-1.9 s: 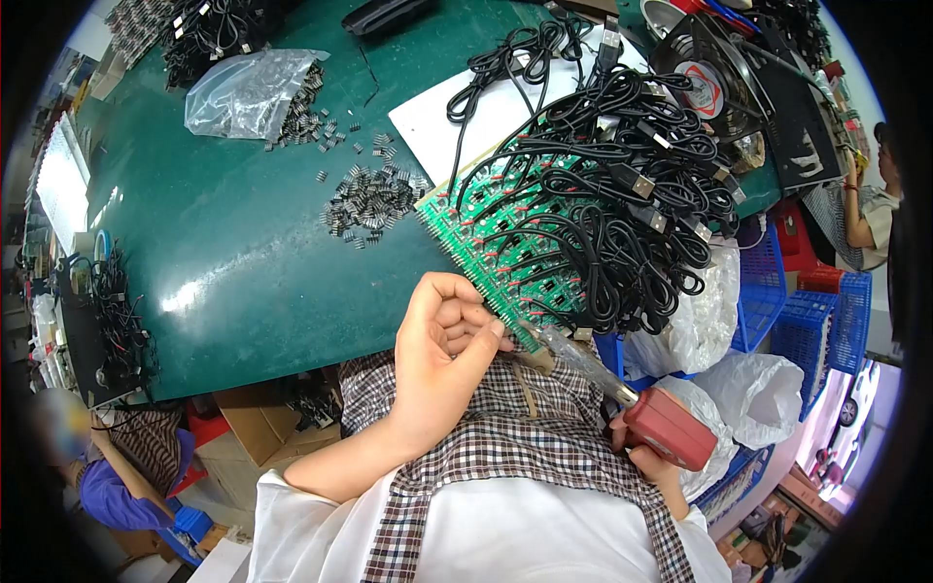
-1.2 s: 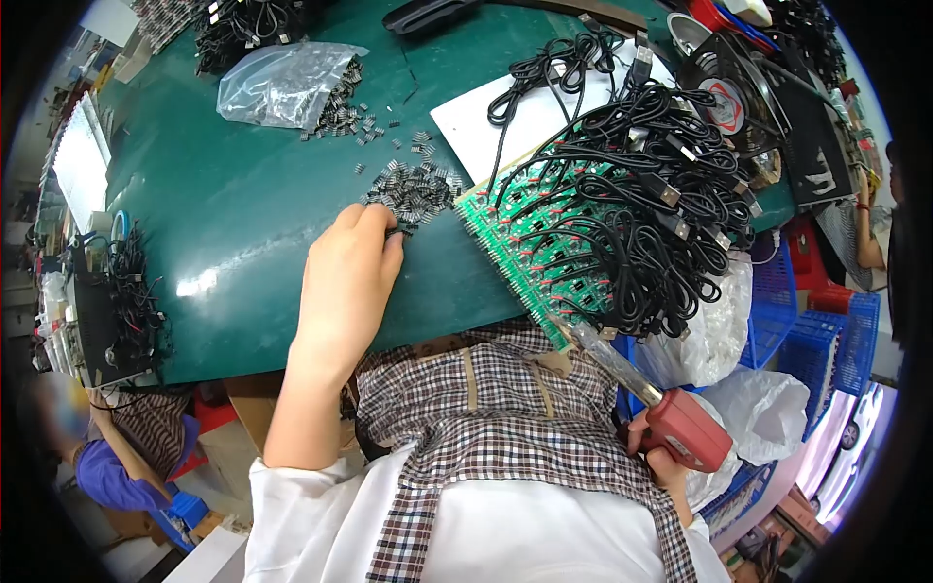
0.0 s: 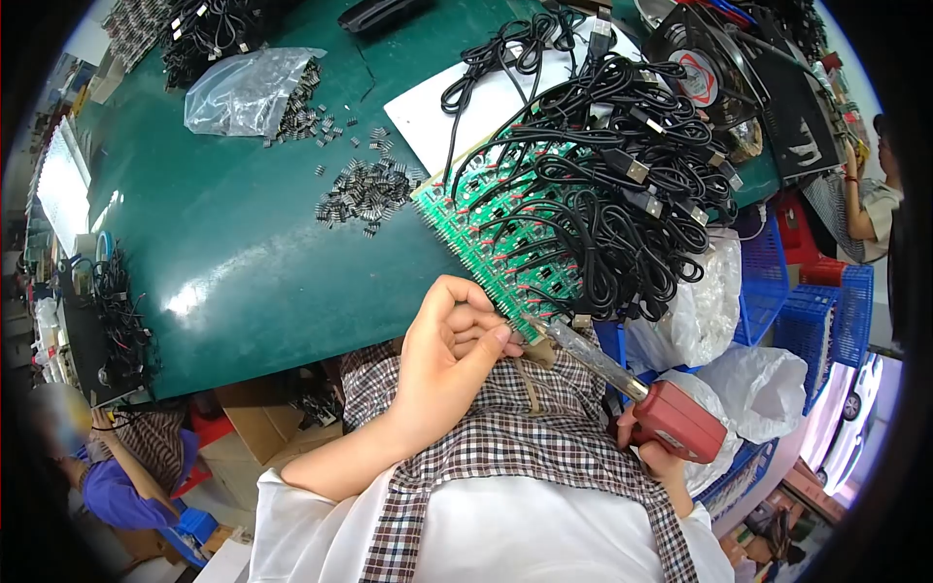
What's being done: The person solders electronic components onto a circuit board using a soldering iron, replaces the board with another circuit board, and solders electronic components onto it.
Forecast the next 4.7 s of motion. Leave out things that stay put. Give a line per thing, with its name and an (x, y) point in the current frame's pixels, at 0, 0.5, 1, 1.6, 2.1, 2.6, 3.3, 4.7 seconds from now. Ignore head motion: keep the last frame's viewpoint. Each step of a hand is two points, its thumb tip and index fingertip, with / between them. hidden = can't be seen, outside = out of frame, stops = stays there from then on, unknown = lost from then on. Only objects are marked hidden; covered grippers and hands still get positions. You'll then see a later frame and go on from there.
small black pin connector: hidden hidden hidden hidden hidden (347, 245) (523, 340) (524, 343)
left hand: (504, 329)/(486, 307) (507, 327)/(491, 314) (505, 325)/(490, 314) (503, 326)/(488, 315) (366, 253)/(348, 227) (342, 249)/(346, 233) (512, 336)/(487, 320) (502, 334)/(478, 315)
right hand: (631, 455)/(644, 381) (627, 457)/(642, 387) (622, 454)/(635, 393) (625, 454)/(641, 392) (637, 454)/(631, 405) (639, 453)/(633, 406) (634, 458)/(655, 386) (643, 462)/(647, 402)

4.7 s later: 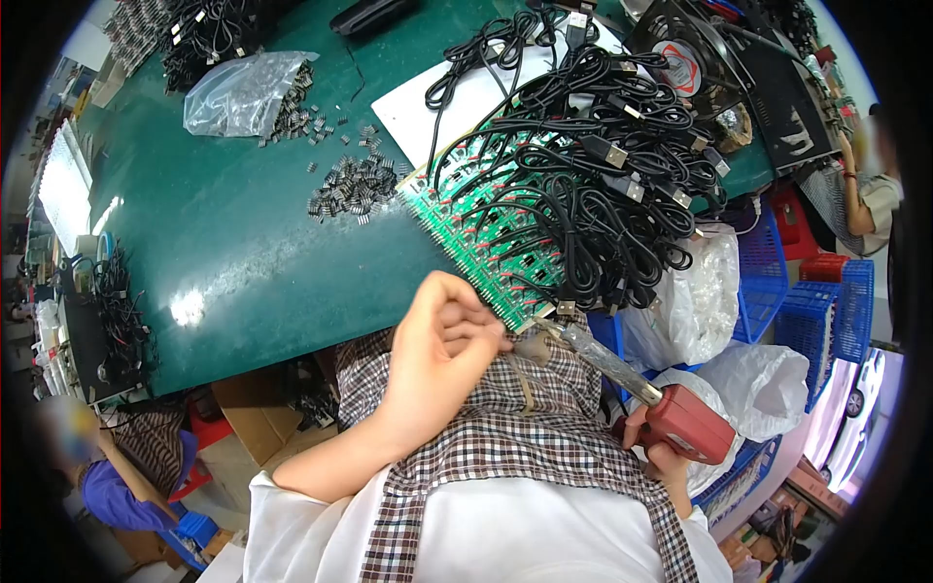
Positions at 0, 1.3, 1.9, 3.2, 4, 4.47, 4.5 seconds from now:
red soldering gun: (678, 415) (566, 42) (571, 44) (850, 264) (816, 260) (803, 265) (801, 262)
green circuit board panel with black USB cables: (525, 220) hidden (532, 228) (557, 199) stops
circuit board strip with black cable: hidden hidden hidden (603, 446) (288, 430) hidden hidden
right hand: (641, 455)/(644, 395) (601, 54)/(536, 46) (601, 56)/(536, 45) (872, 292)/(842, 205) (830, 288)/(815, 207) (815, 298)/(790, 233) (816, 296)/(790, 232)

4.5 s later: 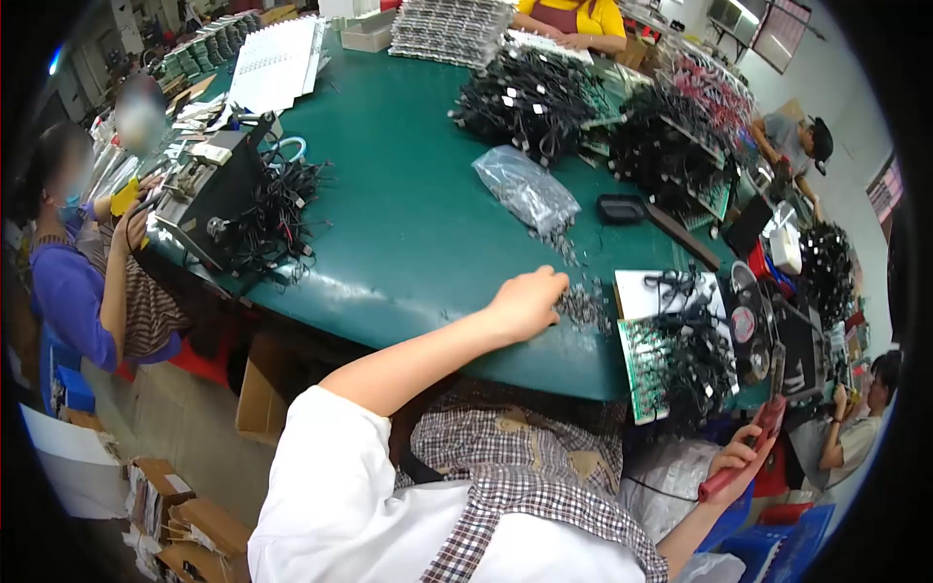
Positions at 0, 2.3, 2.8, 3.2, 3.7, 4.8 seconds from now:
red soldering gun: (767, 421) hidden (738, 401) (706, 415) (683, 419) (674, 429)
small black pin connector: hidden hidden (596, 335) (616, 326) stops

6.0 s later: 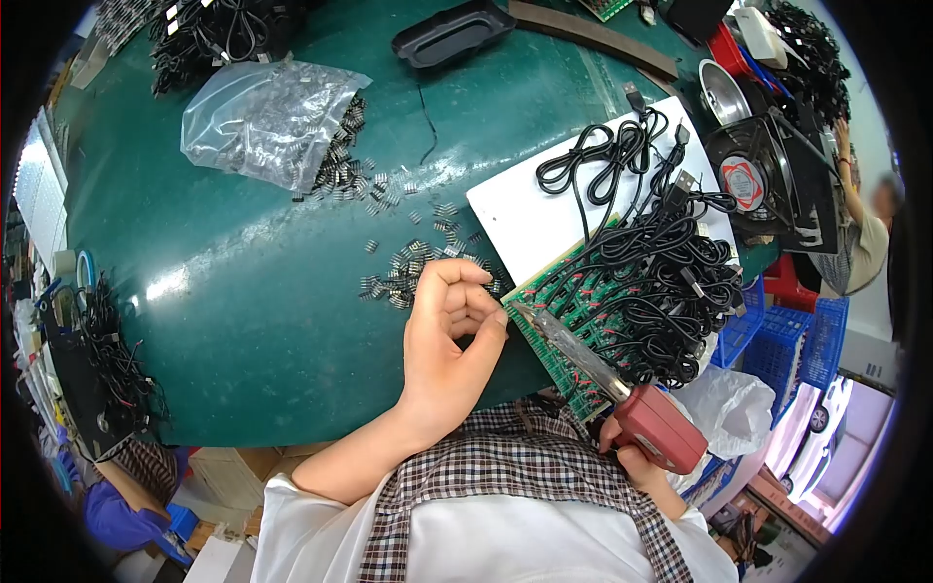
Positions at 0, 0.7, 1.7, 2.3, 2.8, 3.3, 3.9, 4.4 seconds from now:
red soldering gun: (649, 420) (652, 420) (672, 425) hidden hidden hidden hidden (676, 443)
left hand: (496, 318)/(479, 277) (419, 310)/(401, 274) outside unknown
right hand: (599, 458)/(622, 399) (620, 461)/(609, 408) (632, 480)/(639, 413) (525, 419)/(511, 330) (466, 447)/(454, 352) (470, 479)/(470, 390) (519, 517)/(554, 460) (647, 475)/(655, 414)

